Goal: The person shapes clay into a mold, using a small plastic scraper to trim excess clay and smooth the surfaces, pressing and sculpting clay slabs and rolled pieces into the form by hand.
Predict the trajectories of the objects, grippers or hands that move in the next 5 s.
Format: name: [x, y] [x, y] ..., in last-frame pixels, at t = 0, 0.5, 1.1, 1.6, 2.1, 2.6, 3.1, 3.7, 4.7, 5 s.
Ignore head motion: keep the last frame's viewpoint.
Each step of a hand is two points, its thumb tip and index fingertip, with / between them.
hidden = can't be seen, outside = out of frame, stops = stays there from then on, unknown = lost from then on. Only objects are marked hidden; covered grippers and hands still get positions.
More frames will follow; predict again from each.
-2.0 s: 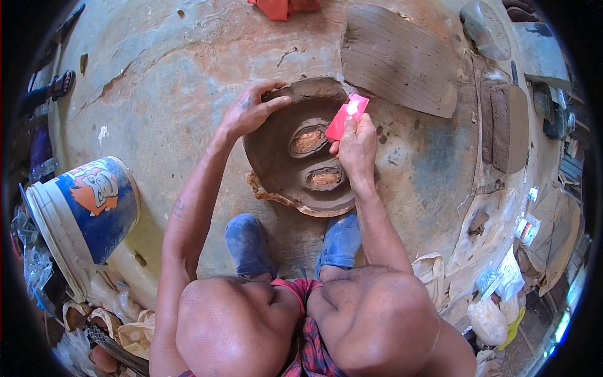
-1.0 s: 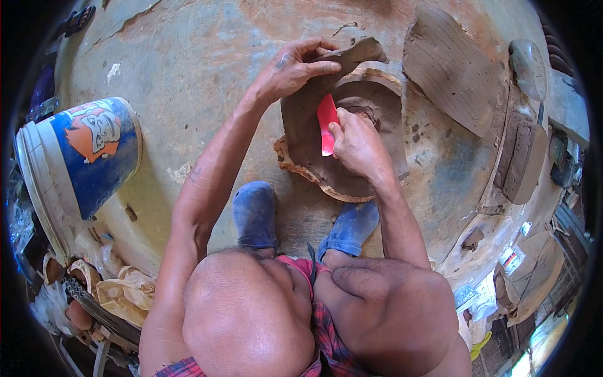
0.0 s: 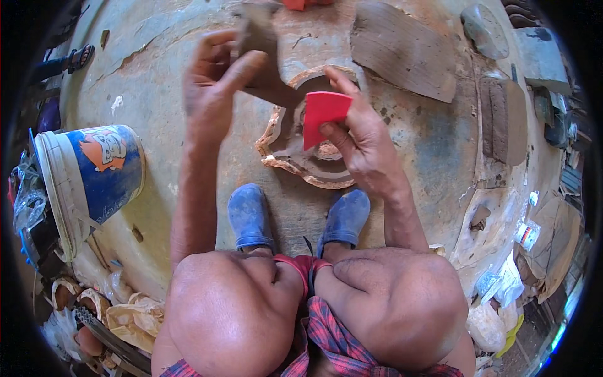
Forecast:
clay-lined plaster mold: [306, 132] [306, 132] [312, 120] [292, 132] [321, 117] [312, 127] stops
red plastic scraper: [323, 117] [502, 210] [452, 150] [290, 128] [256, 132] [293, 162] [330, 172] [417, 145] stops
wide clay offcut: [262, 58] [488, 208] [482, 217] stops
small clay strip: hidden hidden hidden hidden hidden [284, 173] [286, 177] [311, 178] [476, 77] [479, 79]
left hand: [256, 56]/[245, 30] [298, 173]/[303, 190] [287, 67]/[280, 81] [237, 144]/[239, 144] [323, 184]/[323, 181] [322, 188]/[328, 177] [307, 184]/[316, 181] [305, 202]/[309, 202] [503, 52]/[468, 51] [520, 69]/[481, 90]
right hand: [322, 123]/[317, 103] [502, 211]/[498, 212] [456, 154]/[452, 155] [301, 136]/[294, 130] [268, 141]/[268, 136] [297, 169]/[301, 163] [334, 178]/[336, 175] [316, 167]/[316, 161] [488, 94]/[499, 71] [476, 81]/[487, 70]

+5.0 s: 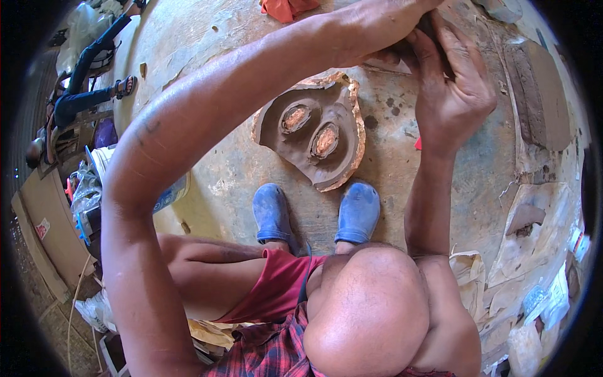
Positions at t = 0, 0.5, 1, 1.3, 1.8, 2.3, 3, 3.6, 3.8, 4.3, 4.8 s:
small clay strip: [423, 28] [364, 28] [374, 61] [415, 80] hidden hidden [348, 69] hidden hidden hidden [338, 84]
left hand: outside/[448, 43] outside/[393, 28] [379, 33]/[385, 57] [327, 18]/[323, 23] [264, 98]/[267, 111] [257, 126]/[265, 143] [262, 111]/[268, 122] stops
right hand: [418, 31]/[431, 13] [357, 47]/[366, 5] [364, 70]/[368, 50] [396, 73]/[411, 62] [374, 89]/[376, 84] [340, 70]/[349, 91] [338, 71]/[339, 59] [395, 148]/[414, 131] [413, 109]/[451, 107] [393, 155]/[406, 137] [341, 86]/[337, 73]

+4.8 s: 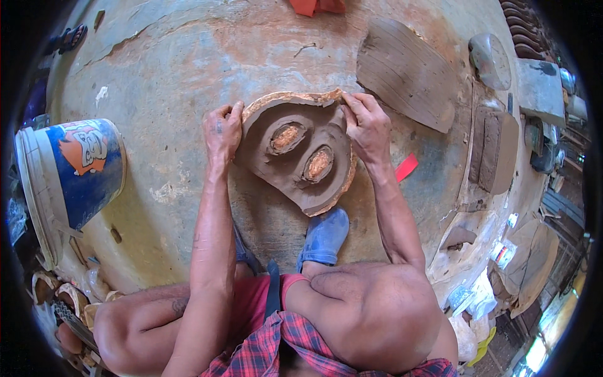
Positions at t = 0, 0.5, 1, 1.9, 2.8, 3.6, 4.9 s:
clay-lined plaster mold: [297, 151] [298, 145] [304, 145] [302, 144] [304, 147] [281, 175] [270, 176]
left hand: [240, 102]/[235, 116] [226, 125]/[229, 139] [227, 131]/[233, 142] [232, 129]/[238, 138] [231, 121]/[235, 132] [276, 92]/[266, 96] [266, 95]/[254, 100]
right hand: [345, 108]/[347, 94] [346, 97]/[356, 84] [318, 58]/[310, 48] [324, 85]/[320, 77] [332, 94]/[341, 88] [333, 177]/[337, 176] [322, 177]/[333, 176]

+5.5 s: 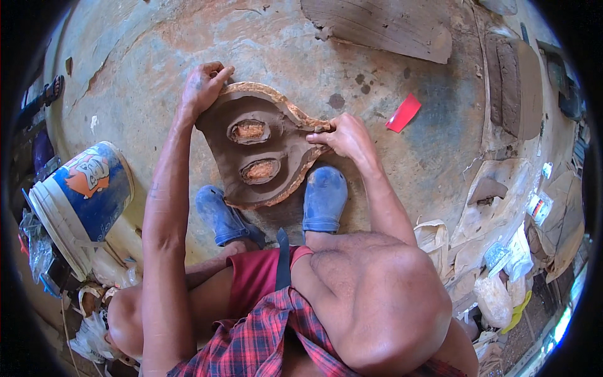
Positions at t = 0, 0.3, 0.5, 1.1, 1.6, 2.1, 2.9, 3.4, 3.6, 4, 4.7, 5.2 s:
clay-lined plaster mold: [258, 146] [258, 147] [258, 145] [258, 146] [259, 145] [262, 141] [261, 142] [260, 144] [261, 142] [264, 141] [255, 101] [241, 115]
left hand: [231, 68]/[225, 76] [230, 70]/[225, 78] [228, 69]/[222, 79] [230, 69]/[224, 76] [229, 67]/[222, 75] [228, 67]/[223, 74] [227, 69]/[223, 73] [225, 69]/[221, 77] [223, 70]/[219, 80] [202, 91]/[205, 102] [166, 134]/[184, 133] [221, 90]/[226, 58]
right hand: [311, 139]/[327, 138] [311, 139]/[323, 136] [311, 138]/[322, 133] [312, 133]/[321, 135] [313, 133]/[322, 134] [323, 130]/[327, 119] [341, 130]/[344, 119] [319, 162]/[320, 159] [335, 156]/[335, 154] [330, 137]/[326, 138] [297, 46]/[297, 41] [245, 136]/[241, 94]

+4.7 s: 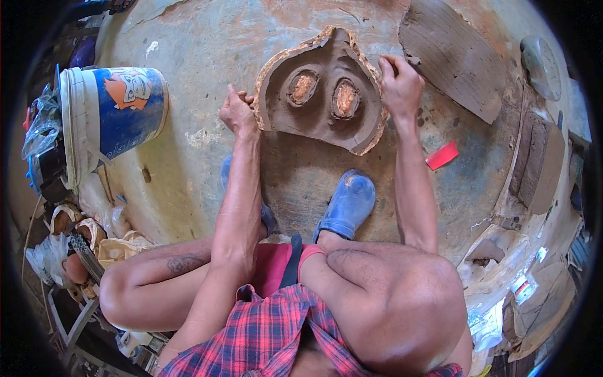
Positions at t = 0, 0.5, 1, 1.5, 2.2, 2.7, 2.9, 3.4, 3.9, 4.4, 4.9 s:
clay-lined plaster mold: [321, 94] [333, 92] [333, 92] [333, 92] [333, 92] [310, 85] [318, 88] [338, 90] stops
small clay strip: hidden [325, 93] hidden hidden [421, 144] [395, 123] [378, 137] [350, 137] [352, 132] stops
left hand: [226, 87]/[242, 94] [326, 63]/[332, 41] [462, 127]/[452, 82] [471, 146]/[459, 75] [401, 79]/[445, 82] [250, 71]/[246, 76] [254, 95]/[260, 95] [281, 119]/[288, 113] [290, 128]/[295, 124] [293, 134]/[298, 127] [293, 132]/[297, 126]
right hand: [384, 62]/[384, 58] [333, 109]/[344, 74] [458, 179]/[466, 97] [489, 182]/[492, 116] [475, 163]/[499, 128] [401, 140]/[409, 124] [386, 148]/[391, 133] [359, 141]/[357, 128] [358, 135]/[367, 122] [344, 136]/[361, 141] [342, 136]/[360, 142]

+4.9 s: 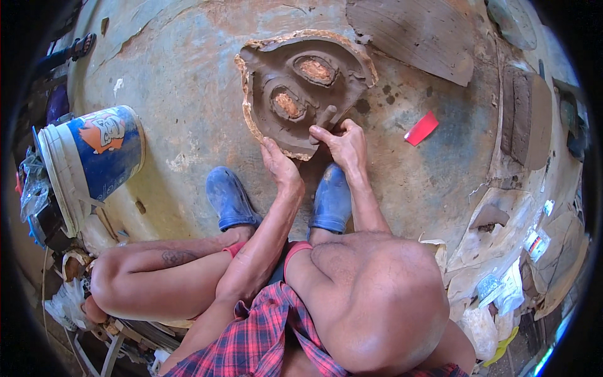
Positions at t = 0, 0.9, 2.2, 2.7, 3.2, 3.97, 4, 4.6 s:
left hand: [264, 138]/[269, 130] [263, 138]/[268, 130] [262, 136]/[262, 127] [263, 136]/[260, 129] [265, 137]/[273, 129] [281, 133]/[281, 126] [282, 134]/[282, 127] [278, 146]/[295, 136]
right hand: [313, 131]/[333, 133] [321, 117]/[344, 120] [344, 88]/[364, 90] [356, 80]/[375, 83] [355, 119]/[351, 82] [331, 159]/[310, 129] [330, 162]/[309, 130] [304, 167]/[315, 139]

